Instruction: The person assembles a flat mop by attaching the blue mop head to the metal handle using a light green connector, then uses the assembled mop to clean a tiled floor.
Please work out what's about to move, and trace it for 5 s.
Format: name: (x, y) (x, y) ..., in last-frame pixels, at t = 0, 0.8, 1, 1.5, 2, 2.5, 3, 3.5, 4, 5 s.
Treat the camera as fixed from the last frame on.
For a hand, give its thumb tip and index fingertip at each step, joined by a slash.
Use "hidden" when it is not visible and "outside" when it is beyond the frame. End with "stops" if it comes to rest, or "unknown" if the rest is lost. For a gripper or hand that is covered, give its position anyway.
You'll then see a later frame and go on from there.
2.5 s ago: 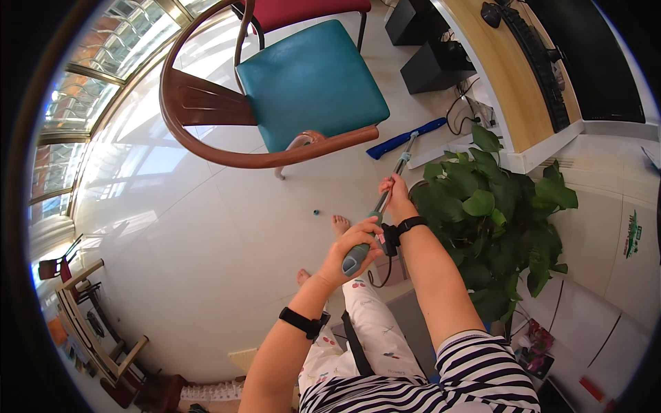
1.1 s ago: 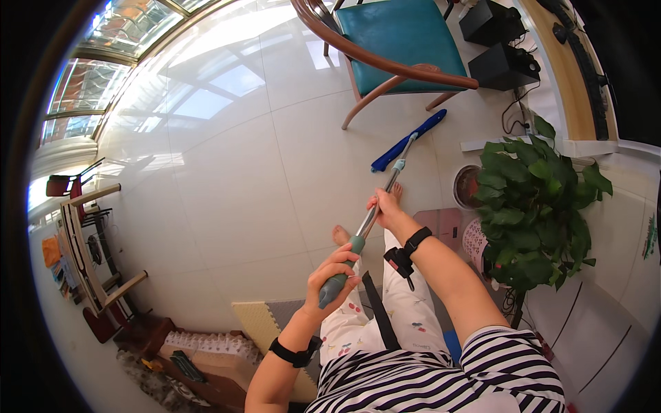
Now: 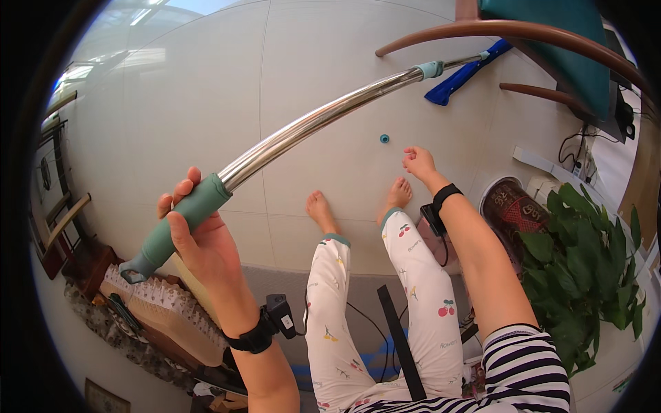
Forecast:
flat mop with blue head and metal handle: (382, 88) (405, 100) (401, 111) (347, 202) (370, 233) (362, 232) outside hidden hidden hidden
small teal screw cap: (384, 138) (435, 130) (447, 109) hidden hidden hidden hidden hidden hidden hidden
left hand: (170, 224)/(167, 201) (218, 201)/(241, 223) (193, 244)/(219, 265) (194, 309)/(240, 300) (378, 251)/(346, 196) (362, 253)/(344, 192) outside unknown
right hand: (404, 158)/(406, 148) (441, 115)/(432, 120) (454, 91)/(441, 100) (358, 178)/(363, 186) (295, 313)/(312, 304) (288, 391)/(290, 359) outside/(546, 411) unknown

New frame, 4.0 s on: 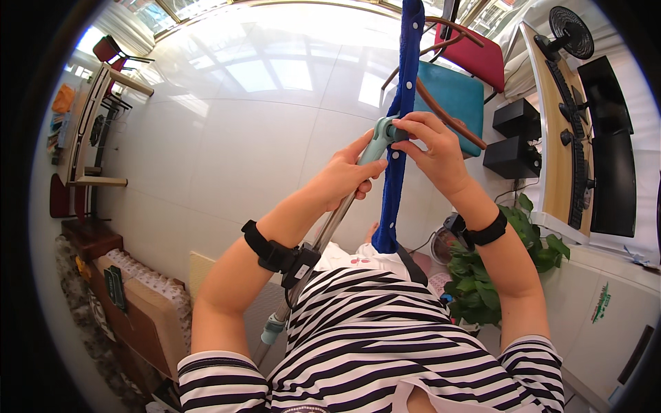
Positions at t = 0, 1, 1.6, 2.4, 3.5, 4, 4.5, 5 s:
flat mop with blue head and metal handle: (373, 153) (380, 156) (379, 169) (396, 181) (385, 162) (378, 153) stops
small teal screw cap: (399, 133) (406, 140) (413, 150) (434, 163) (434, 150) (412, 136) (413, 139) hidden
left hand: (388, 166)/(379, 133) (388, 174)/(384, 135) (390, 190)/(384, 148) (399, 202)/(399, 147) (396, 178)/(395, 130) (389, 168)/(381, 126) (394, 174)/(389, 131) (394, 175)/(389, 132)
right hand: (401, 144)/(401, 124) (404, 131)/(416, 154) (406, 160)/(410, 135) (423, 167)/(428, 146) (426, 166)/(443, 139) (412, 152)/(422, 125) (412, 154)/(421, 127) (409, 139)/(414, 147)

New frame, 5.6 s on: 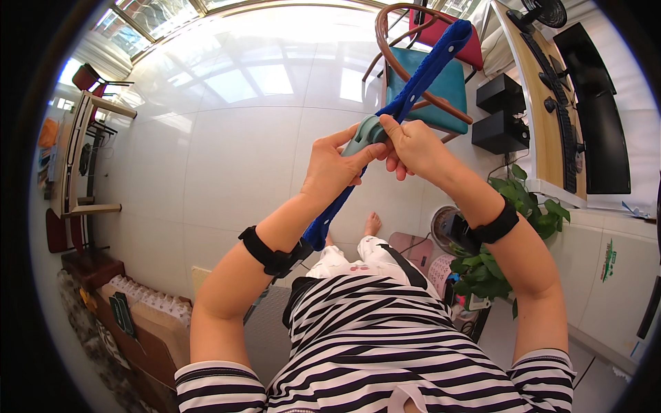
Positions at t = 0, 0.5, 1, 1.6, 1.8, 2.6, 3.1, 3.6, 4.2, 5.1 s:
flat mop with blue head and metal handle: (359, 141) (350, 139) (351, 140) (345, 141) (343, 142) (342, 133) (347, 140) (355, 136) (342, 146) (343, 140)
small teal screw cap: hidden (379, 125) (376, 127) (371, 130) (370, 131) (372, 123) (372, 137) (374, 135) (389, 107) (383, 106)
left hand: (381, 148)/(373, 131) (370, 144)/(366, 132) (373, 143)/(369, 133) (368, 145)/(359, 126) (364, 146)/(356, 131) (358, 132)/(356, 123) (360, 142)/(361, 138) (361, 137)/(367, 147) (353, 122)/(361, 108) (333, 124)/(352, 138)
right hand: (383, 115)/(386, 156) (382, 129)/(390, 133) (385, 144)/(372, 123) (370, 113)/(373, 141) (374, 119)/(371, 157) (361, 146)/(370, 137) (368, 152)/(384, 150) (368, 147)/(387, 130) (385, 121)/(372, 97) (364, 121)/(368, 106)

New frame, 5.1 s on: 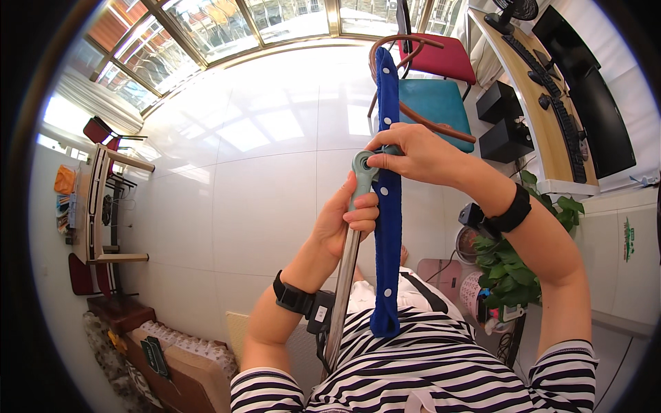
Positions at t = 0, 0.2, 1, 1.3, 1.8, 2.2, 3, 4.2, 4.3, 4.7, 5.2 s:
flat mop with blue head and metal handle: (360, 187) (360, 185) (387, 184) (412, 184) (420, 187) (389, 172) (374, 163) (379, 171) stops
small teal screw cap: (390, 151) (388, 146) hidden hidden hidden hidden (383, 129) (384, 136) stops
left hand: (350, 174)/(369, 184) (346, 170)/(376, 182) (368, 154)/(405, 175) (401, 154)/(419, 171) (419, 163)/(426, 169) (388, 150)/(397, 155) (377, 144)/(387, 142) (382, 149)/(393, 147) stops
right hand: (376, 167)/(377, 153) (370, 156)/(377, 151) (407, 143)/(413, 163) (433, 142)/(430, 158) (434, 142)/(429, 153) (440, 107)/(430, 94) (391, 139)/(380, 119) (393, 141)/(381, 127) (394, 142)/(380, 125) (399, 143)/(395, 128) (394, 140)/(404, 127)

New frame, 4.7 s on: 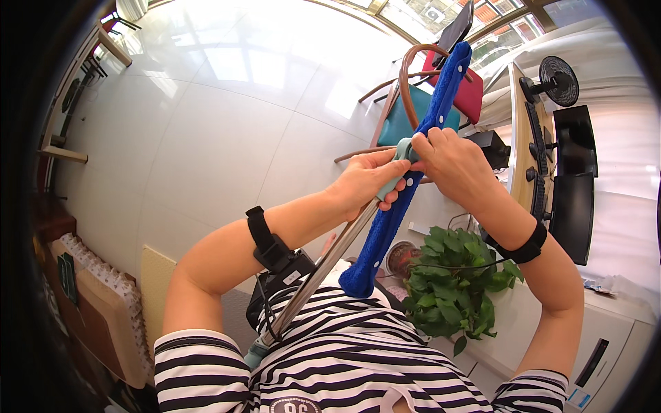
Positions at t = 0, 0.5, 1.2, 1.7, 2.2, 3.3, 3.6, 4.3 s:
flat mop with blue head and metal handle: (390, 182) (389, 180) (396, 167) (399, 154) (399, 149) (408, 179) (394, 169) (368, 160)
small teal screw cap: (413, 153) (414, 148) (416, 155) (422, 142) hidden hidden (424, 160) hidden
left hand: (408, 162)/(415, 165) (406, 160)/(415, 160) (406, 173)/(414, 162) (409, 159)/(416, 147) (408, 160)/(415, 143) (416, 193)/(422, 163) (404, 178)/(403, 143) (349, 161)/(347, 124)
right hand: (419, 162)/(427, 148) (416, 156)/(432, 150) (416, 147)/(417, 168) (415, 149)/(434, 147) (414, 136)/(421, 156) (439, 178)/(433, 154) (440, 168)/(439, 137) (335, 177)/(329, 178)

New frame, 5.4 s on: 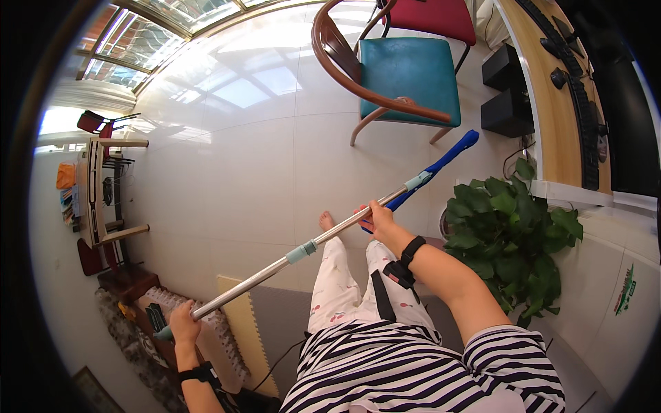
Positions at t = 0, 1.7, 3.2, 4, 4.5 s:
flat mop with blue head and metal handle: (346, 224) (233, 247) (266, 124) (232, 85) (309, 23)
left hand: (193, 324)/(186, 313) (214, 340)/(207, 315) (205, 184)/(216, 164) (161, 131)/(172, 116) (241, 36)/(255, 29)
right hand: (367, 205)/(363, 207) (229, 272)/(231, 274) (269, 142)/(273, 146) (225, 109)/(226, 110) (305, 41)/(304, 43)

